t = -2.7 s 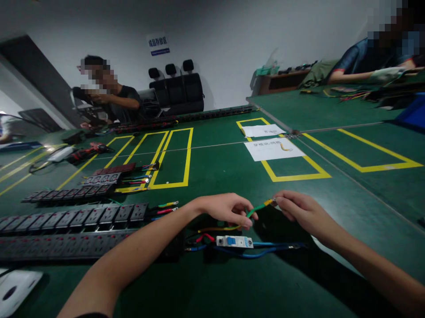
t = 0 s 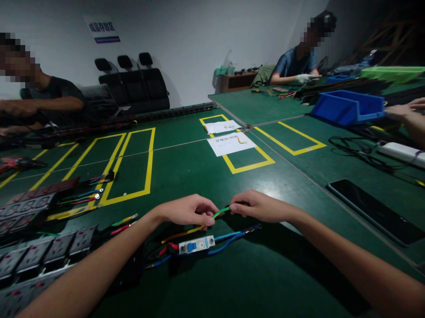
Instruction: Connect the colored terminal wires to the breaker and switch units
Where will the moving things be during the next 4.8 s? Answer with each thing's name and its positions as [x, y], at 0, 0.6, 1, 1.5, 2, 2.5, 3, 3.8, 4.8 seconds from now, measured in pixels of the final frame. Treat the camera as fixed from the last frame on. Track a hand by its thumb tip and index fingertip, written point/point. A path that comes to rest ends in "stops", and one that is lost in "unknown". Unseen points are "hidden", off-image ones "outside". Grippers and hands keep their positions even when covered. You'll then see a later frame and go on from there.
left hand: [217, 225]/[220, 221] [217, 225]/[221, 222] [217, 225]/[220, 222] [217, 226]/[220, 222] [217, 225]/[220, 222] [217, 225]/[220, 221] [217, 225]/[220, 222] [216, 225]/[218, 219] [220, 212]/[218, 221]
right hand: [230, 209]/[235, 218] [230, 208]/[235, 218] [230, 208]/[236, 217] [230, 208]/[235, 217] [230, 209]/[235, 217] [229, 209]/[235, 217] [229, 208]/[236, 218] [237, 203]/[243, 209] [236, 198]/[237, 203]

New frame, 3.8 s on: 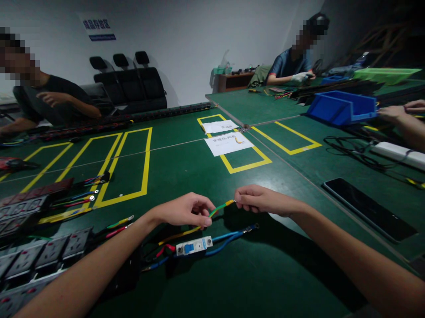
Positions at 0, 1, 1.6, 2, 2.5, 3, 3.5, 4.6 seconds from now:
yellow-green wire with ring terminal: [210, 216] [206, 221] [208, 214] [211, 210] [209, 206] [209, 206] [208, 203] [209, 199]
left hand: [213, 226]/[216, 219] [218, 213]/[216, 222] [213, 223]/[206, 218] [212, 219]/[205, 215] [207, 211]/[201, 211] [207, 212]/[203, 212] [205, 209]/[204, 209] [212, 202]/[214, 201]
right hand: [235, 203]/[240, 209] [233, 198]/[235, 203] [233, 200]/[236, 205] [236, 206]/[239, 212] [235, 208]/[238, 215] [231, 198]/[230, 202] [232, 201]/[231, 205] [229, 201]/[230, 206]

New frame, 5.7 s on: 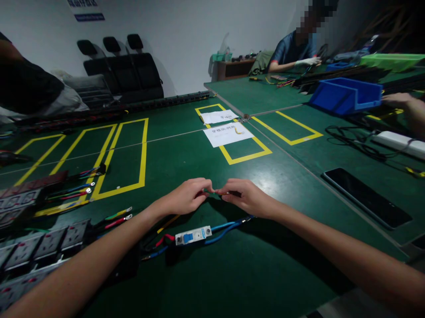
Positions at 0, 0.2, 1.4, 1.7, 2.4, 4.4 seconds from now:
yellow-green wire with ring terminal: [207, 193] [207, 195] [211, 196] [211, 198] [211, 199] [205, 204]
left hand: [207, 195]/[211, 197] [207, 197]/[212, 199] [211, 199]/[211, 198] [211, 202]/[212, 199] [212, 203]/[212, 198] [207, 208]/[218, 196]
right hand: [223, 196]/[217, 198] [224, 198]/[219, 202] [228, 190]/[221, 191] [239, 190]/[225, 186] [232, 188]/[231, 190] unknown

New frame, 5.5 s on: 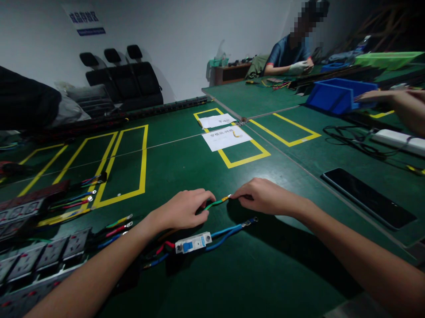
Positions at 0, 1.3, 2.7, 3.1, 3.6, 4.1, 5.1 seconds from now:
yellow-green wire with ring terminal: [207, 208] [206, 208] [208, 207] [210, 206] [213, 202] [211, 201] [210, 199]
left hand: [208, 212]/[215, 204] [209, 211]/[216, 204] [210, 211]/[216, 203] [210, 208]/[212, 206] [213, 206]/[217, 207] [211, 202]/[217, 205] [205, 200]/[214, 203]
right hand: [243, 199]/[230, 202] [243, 199]/[231, 203] [245, 188]/[235, 190] [232, 195]/[231, 198] [230, 193]/[232, 197] [229, 193]/[231, 197] [228, 196]/[228, 201]

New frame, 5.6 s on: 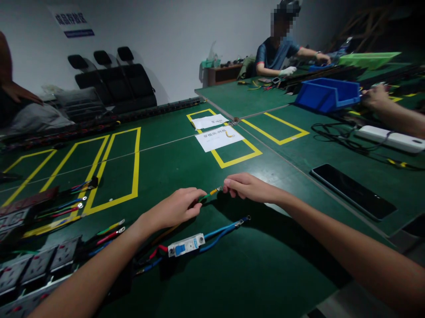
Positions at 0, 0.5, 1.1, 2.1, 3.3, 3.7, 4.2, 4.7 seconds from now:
yellow-green wire with ring terminal: [201, 199] [196, 208] [202, 209] [202, 212] [203, 201] [203, 202] [195, 208] [195, 211]
left hand: [202, 206]/[209, 202] [202, 213]/[208, 202] [205, 214]/[210, 202] [204, 217]/[210, 207] [207, 202]/[200, 212] [207, 201]/[202, 216] [201, 212]/[200, 217] [201, 216]/[200, 221]
right hand: [223, 183]/[224, 194] [220, 187]/[223, 193] [225, 186]/[226, 190] [223, 197]/[229, 205] [222, 197]/[228, 208] [223, 201]/[228, 209] [221, 191]/[228, 202] [221, 194]/[230, 201]

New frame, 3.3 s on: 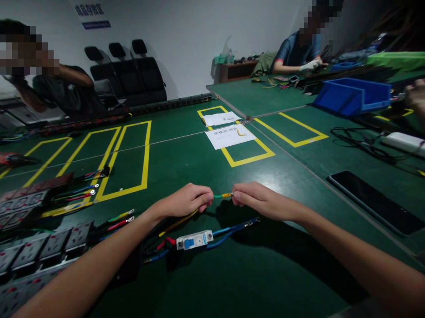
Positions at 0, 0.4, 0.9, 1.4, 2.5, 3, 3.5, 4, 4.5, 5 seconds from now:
yellow-green wire with ring terminal: [212, 198] [213, 198] [203, 203] [204, 207] [203, 210] [208, 212] [210, 210] [209, 212] [202, 218] [202, 218]
left hand: [216, 198]/[209, 208] [217, 198]/[211, 212] [210, 208]/[208, 213] [209, 212]/[208, 217] [213, 196]/[210, 214] [215, 202]/[207, 215] [214, 213]/[211, 214] [213, 214]/[209, 212] [181, 208]/[181, 207] outside/[171, 307]
right hand: [233, 195]/[238, 207] [234, 199]/[238, 208] [233, 189]/[238, 201] [231, 192]/[240, 200] [232, 190]/[236, 201] [239, 181]/[242, 190] [234, 199]/[237, 199] [233, 202]/[237, 200] [234, 200]/[235, 201] [248, 231]/[246, 229]

